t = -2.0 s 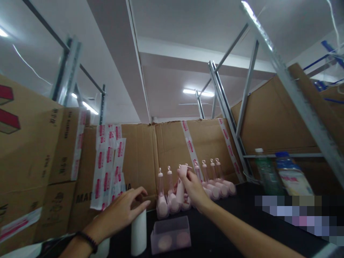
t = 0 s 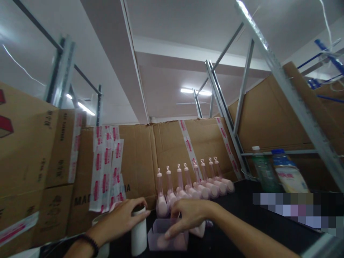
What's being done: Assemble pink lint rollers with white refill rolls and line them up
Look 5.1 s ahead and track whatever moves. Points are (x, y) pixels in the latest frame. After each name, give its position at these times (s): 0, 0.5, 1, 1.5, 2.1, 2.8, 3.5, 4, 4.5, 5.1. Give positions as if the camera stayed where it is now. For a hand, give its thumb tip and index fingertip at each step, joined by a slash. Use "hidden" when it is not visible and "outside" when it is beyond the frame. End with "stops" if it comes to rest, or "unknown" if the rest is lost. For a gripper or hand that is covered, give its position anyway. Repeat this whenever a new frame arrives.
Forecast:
translucent plastic roller cover: (165, 236) (162, 237) (160, 243) (157, 238) (169, 235) (163, 235) stops
round pink end cap: hidden hidden (175, 251) (175, 251) (175, 251) (172, 251) (148, 212) (136, 206) (135, 211) (135, 210)
round pink end cap: (158, 238) (154, 236) outside outside outside hidden hidden hidden hidden hidden
left hand: (149, 211)/(147, 211) (149, 212)/(148, 211) (149, 212)/(147, 211) (150, 213)/(147, 212) (148, 214)/(148, 209) (143, 198)/(141, 208) (130, 192)/(130, 206) (131, 192)/(134, 202) (135, 190)/(135, 201) (137, 192)/(137, 202)

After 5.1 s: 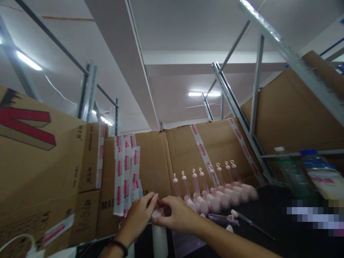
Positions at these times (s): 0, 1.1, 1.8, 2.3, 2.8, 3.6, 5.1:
white refill roll: (160, 237) hidden (158, 234) (152, 198) (146, 192) (149, 192) (156, 201)
round pink end cap: hidden hidden hidden hidden (160, 193) (162, 191) (158, 215)
left hand: (158, 196)/(159, 206) (156, 196)/(158, 204) (165, 219)/(165, 215) (148, 185)/(149, 192) (139, 185)/(140, 191) (144, 185)/(145, 189) (160, 189)/(159, 190)

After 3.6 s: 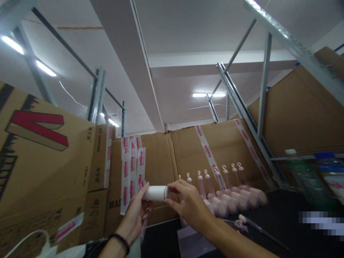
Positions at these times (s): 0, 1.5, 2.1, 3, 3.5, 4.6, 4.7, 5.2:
white refill roll: (155, 193) (162, 202) (162, 201) (166, 202) (173, 205) (176, 208) (177, 208) (176, 211)
pink roller frame: hidden (226, 236) (229, 237) (188, 196) (183, 201) (187, 208) (187, 210) (187, 215)
round pink end cap: (168, 192) (165, 216) (165, 214) (171, 217) (179, 220) hidden hidden hidden
left hand: (150, 185)/(151, 189) (166, 190)/(165, 191) (165, 190)/(163, 191) (169, 191)/(168, 192) (176, 193)/(174, 193) (183, 200)/(179, 191) (184, 201)/(180, 191) (180, 203)/(179, 191)
right hand: (168, 203)/(167, 191) (186, 192)/(184, 189) (214, 241)/(215, 230) (180, 187)/(179, 190) (177, 186)/(176, 199) (183, 184)/(178, 188) (183, 184)/(179, 188) (182, 186)/(181, 192)

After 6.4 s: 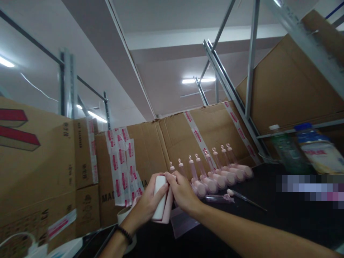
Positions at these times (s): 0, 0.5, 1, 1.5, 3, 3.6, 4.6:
white refill roll: (160, 198) (156, 194) (160, 196) (194, 164) (166, 194) (149, 191) (144, 192)
pink roller frame: (168, 203) (165, 195) (169, 196) (201, 167) (175, 191) (157, 188) (153, 188)
translucent pink roller handle: (218, 199) (218, 199) (218, 199) hidden hidden hidden (163, 173)
left hand: (166, 184)/(166, 178) (164, 186)/(163, 178) (160, 182)/(165, 178) (157, 180)/(161, 180) (176, 190)/(172, 181) (154, 178)/(158, 184) (149, 178)/(152, 182)
right hand: (167, 174)/(168, 184) (170, 170)/(161, 177) (158, 183)/(160, 180) (193, 155)/(197, 154) (167, 166)/(169, 179) unknown

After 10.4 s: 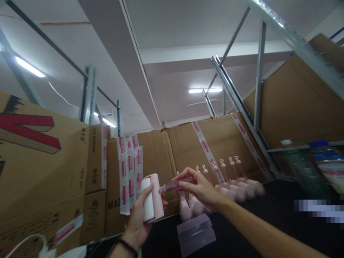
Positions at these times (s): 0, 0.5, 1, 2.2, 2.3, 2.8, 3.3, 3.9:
white refill roll: (148, 200) (148, 200) (151, 200) (151, 199) (154, 200) (160, 203) (160, 201) (168, 238)
pink roller frame: (157, 196) (157, 197) (160, 197) (160, 197) (163, 199) (169, 202) (168, 200) (176, 234)
translucent pink roller handle: (173, 186) (173, 187) (176, 187) (175, 191) (177, 194) (181, 198) stops
left hand: (155, 187)/(159, 190) (156, 186)/(160, 190) (160, 186)/(162, 192) (161, 187)/(164, 194) (164, 188)/(167, 196) (170, 189)/(169, 197) (170, 188)/(170, 195) (183, 203)/(184, 201)
right hand: (180, 185)/(181, 181) (179, 184)/(180, 181) (178, 185)/(180, 183) (176, 189)/(178, 192) (176, 188)/(181, 196) (182, 184)/(186, 198) (181, 183)/(186, 194) (181, 174)/(183, 188)

